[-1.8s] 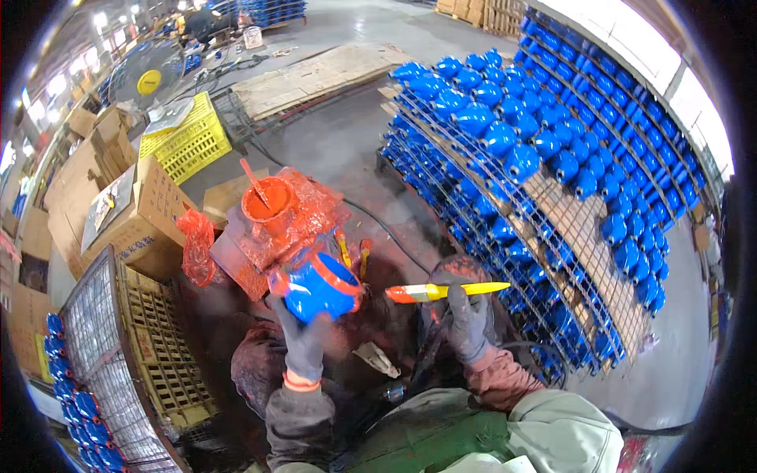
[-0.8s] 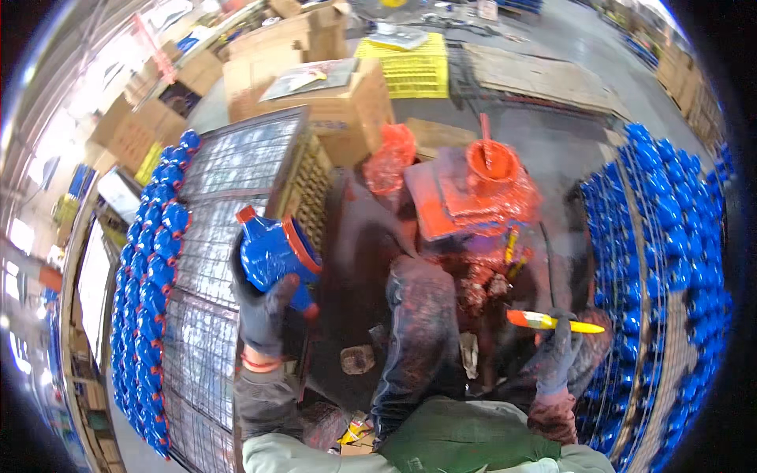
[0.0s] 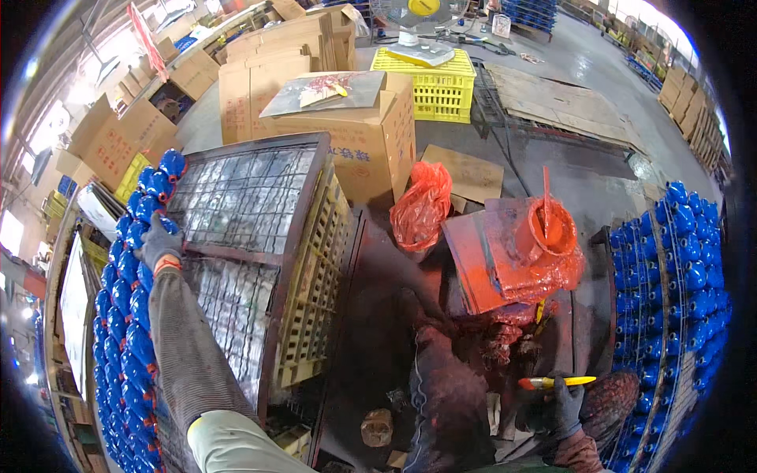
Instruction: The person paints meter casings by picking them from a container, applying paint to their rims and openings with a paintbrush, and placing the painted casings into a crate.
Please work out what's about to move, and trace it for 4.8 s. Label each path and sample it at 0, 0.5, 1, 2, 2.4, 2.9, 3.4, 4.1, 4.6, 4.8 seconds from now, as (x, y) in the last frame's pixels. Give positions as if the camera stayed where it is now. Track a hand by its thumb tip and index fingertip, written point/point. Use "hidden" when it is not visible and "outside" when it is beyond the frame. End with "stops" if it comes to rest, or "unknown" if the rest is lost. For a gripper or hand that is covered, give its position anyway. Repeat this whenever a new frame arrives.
yellow-handled paintbrush: (557, 382) (568, 391) hidden hidden hidden (628, 290) (565, 232) (624, 270) (684, 345) (680, 350)
blue meter casing: hidden hidden hidden hidden hidden (580, 327) (528, 286) (617, 316) (635, 334) (637, 331)
left hand: (180, 232)/(154, 213) (241, 259)/(227, 240) (496, 326)/(503, 302) (546, 405)/(542, 392) (630, 454)/(662, 386) (506, 293)/(533, 262) (441, 309)/(470, 248) (593, 359)/(537, 280) (591, 377)/(615, 323) (593, 374)/(615, 324)
right hand: (559, 378)/(556, 376) (564, 394)/(564, 384) (665, 419)/(679, 408) unknown

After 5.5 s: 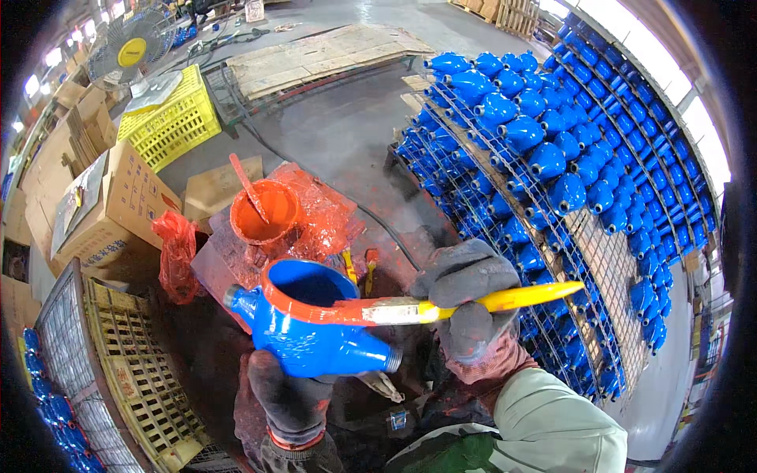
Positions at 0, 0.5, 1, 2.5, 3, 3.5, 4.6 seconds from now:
yellow-handled paintbrush: (450, 307) (429, 252) (397, 254) (344, 247) (406, 223) (407, 241) (420, 252)
blue meter casing: (310, 322) (320, 358) (403, 384) (312, 325) (339, 300) (356, 303) (316, 317)
left hand: (240, 361)/(282, 299) (243, 343)/(337, 317) (359, 325)/(434, 326) (305, 322)/(356, 294) (342, 300)/(311, 277) (367, 312)/(328, 280) (280, 317)/(333, 271)
right hand: (460, 337)/(438, 296) (449, 247)/(416, 240) (411, 235)/(382, 226) (366, 238)/(342, 244) (416, 208)/(394, 208) (378, 245)/(383, 234) (433, 244)/(409, 247)

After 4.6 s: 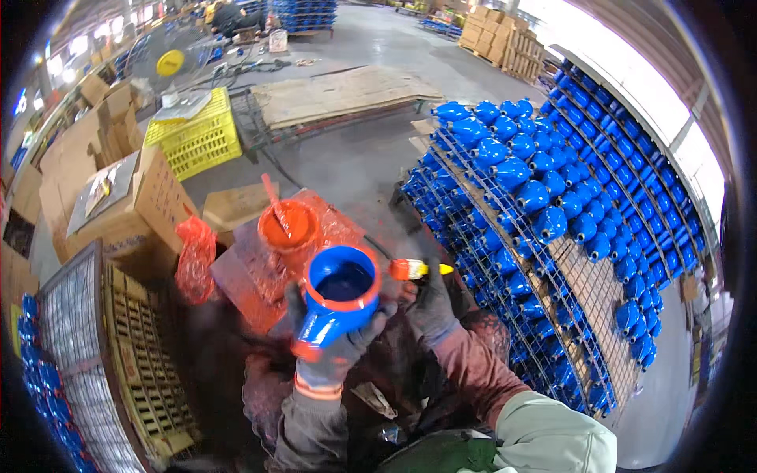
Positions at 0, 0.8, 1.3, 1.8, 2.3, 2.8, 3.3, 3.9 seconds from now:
yellow-handled paintbrush: (421, 270) (496, 390) (483, 373) (532, 340) (607, 320) (630, 332) (637, 333) (471, 269)
blue meter casing: (338, 298) (398, 431) (271, 434) (75, 376) (77, 379) (79, 382) stops
blue meter casing: (626, 316) (626, 316) (626, 316) (626, 316) (626, 316) (626, 317) (597, 351) (316, 323)
left hand: (309, 296)/(352, 269) (407, 444)/(377, 419) (287, 421)/(206, 422) (84, 366)/(68, 354) (304, 371)/(307, 336) (363, 382)/(353, 363) (454, 379)/(450, 350) (237, 347)/(279, 249)
right hand: (432, 263)/(412, 265) (490, 389)/(484, 381) (483, 372)/(481, 364) (528, 343)/(527, 330) (589, 330)/(607, 311) (615, 339)/(626, 327) (617, 339)/(631, 332) (468, 267)/(455, 244)

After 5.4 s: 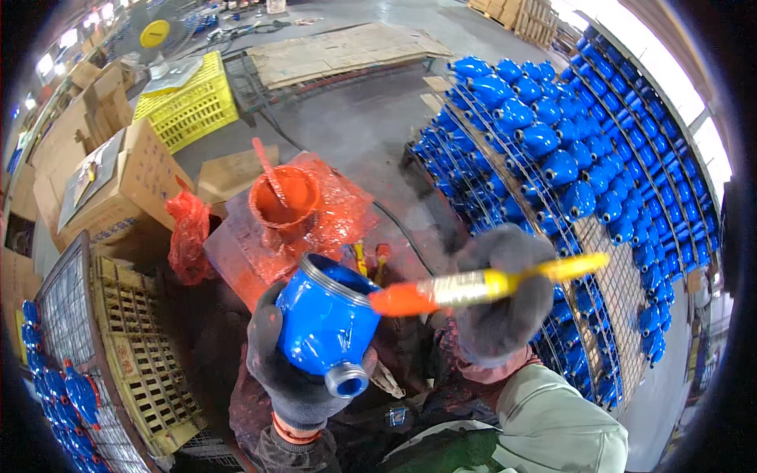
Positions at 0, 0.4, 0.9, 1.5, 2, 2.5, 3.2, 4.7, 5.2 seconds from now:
yellow-handled paintbrush: (487, 284) (504, 299) (501, 298) (460, 254) (419, 229) (432, 211) (442, 228) (439, 223) (442, 240)
blue meter casing: (328, 324) (364, 308) (342, 300) (330, 321) (311, 359) (385, 326) (366, 289) (375, 298) (343, 327)
left hand: (376, 358)/(276, 312) (387, 351)/(314, 311) (375, 361)/(283, 278) (240, 326)/(341, 283) (310, 318)/(337, 323) (320, 321)/(370, 315) (382, 307)/(324, 261) (380, 308)/(340, 267) (336, 303)/(382, 286)
right hand: (540, 289)/(492, 266) (509, 309)/(488, 289) (504, 309)/(483, 282) (474, 250)/(448, 235) (436, 212)/(412, 206) (444, 203)/(415, 200) (407, 228)/(409, 218) (410, 219)/(411, 213) (385, 244)/(352, 250)

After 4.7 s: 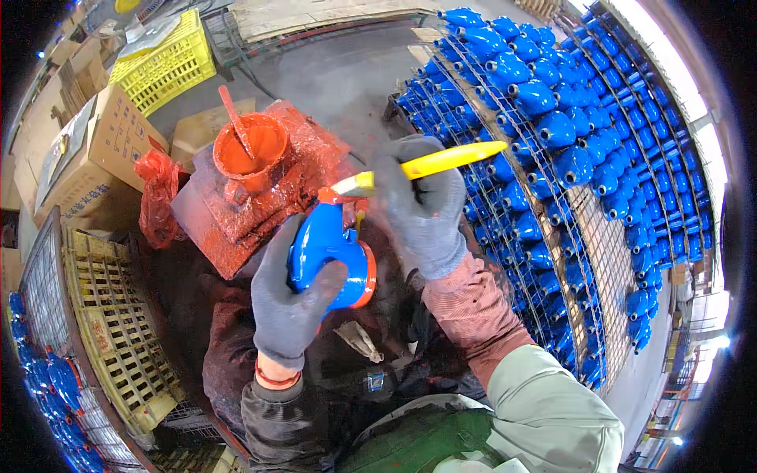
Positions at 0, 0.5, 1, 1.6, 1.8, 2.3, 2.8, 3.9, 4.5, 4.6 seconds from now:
yellow-handled paintbrush: (412, 169) (418, 193) (421, 207) (494, 387) (466, 419) (506, 315) (531, 335) (636, 311) (636, 320) (606, 329)
blue meter casing: (331, 258) (295, 290) (290, 238) (337, 407) (305, 425) (45, 308) (58, 350) stops
blue meter casing: (636, 304) (636, 304) (636, 304) (636, 304) (636, 304) (636, 304) (636, 304) (638, 304) (479, 354) (486, 400)
left hand: (342, 270)/(298, 222) (291, 263)/(342, 244) (239, 248)/(294, 201) (371, 406)/(346, 469) (344, 427)/outside (52, 322)/(25, 320) outside/(308, 464) (466, 391)/(481, 371) (468, 352)/(471, 315) (446, 389)/(490, 336)
right hand: (375, 164)/(378, 157) (351, 195)/(312, 202) (437, 200)/(411, 201) (494, 385)/(488, 367) (473, 423)/(465, 423) (504, 311)/(500, 300) (521, 338)/(522, 319) (622, 308)/(636, 305) (625, 340)/(633, 314) (587, 362)/(598, 330)

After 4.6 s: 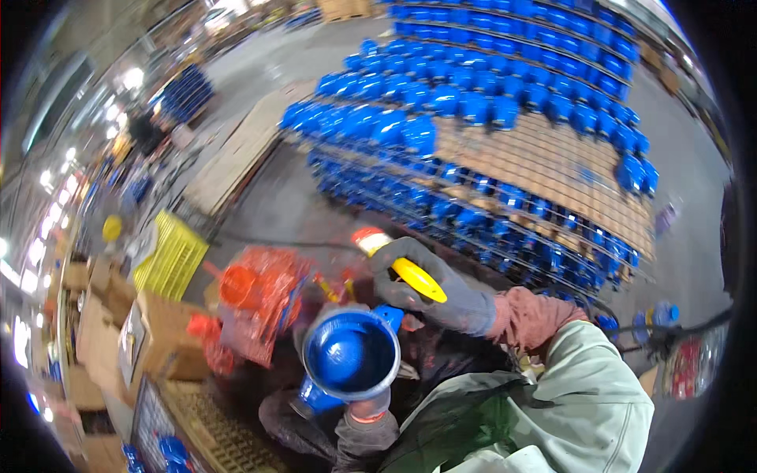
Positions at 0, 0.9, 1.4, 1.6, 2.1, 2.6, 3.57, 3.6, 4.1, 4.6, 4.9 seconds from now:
yellow-handled paintbrush: (399, 264) (248, 270) (276, 252) (265, 263) (245, 294) (252, 295) (255, 272) (256, 272) (263, 277) (264, 263) (272, 265)
blue meter casing: (350, 357) (174, 382) (180, 369) (203, 358) (242, 335) (236, 331) (242, 345) (244, 344) (291, 357) (258, 316) (266, 314)
left hand: (311, 356)/(329, 317) (182, 410)/(175, 379) (186, 403)/(182, 363) (213, 376)/(205, 366) (280, 350)/(224, 342) (278, 344)/(218, 339) (221, 356)/(262, 321) (222, 354)/(265, 320) (257, 338)/(300, 318) (289, 320)/(243, 311) (294, 317)/(249, 307)
right hand: (395, 298)/(381, 271) (243, 276)/(248, 268) (270, 251)/(276, 252) (265, 253)/(261, 257) (241, 299)/(251, 285) (246, 299)/(255, 291) (258, 259)/(253, 267) (259, 256)/(254, 266) (267, 259)/(258, 264) (252, 267)/(254, 262) (264, 281)/(255, 276)

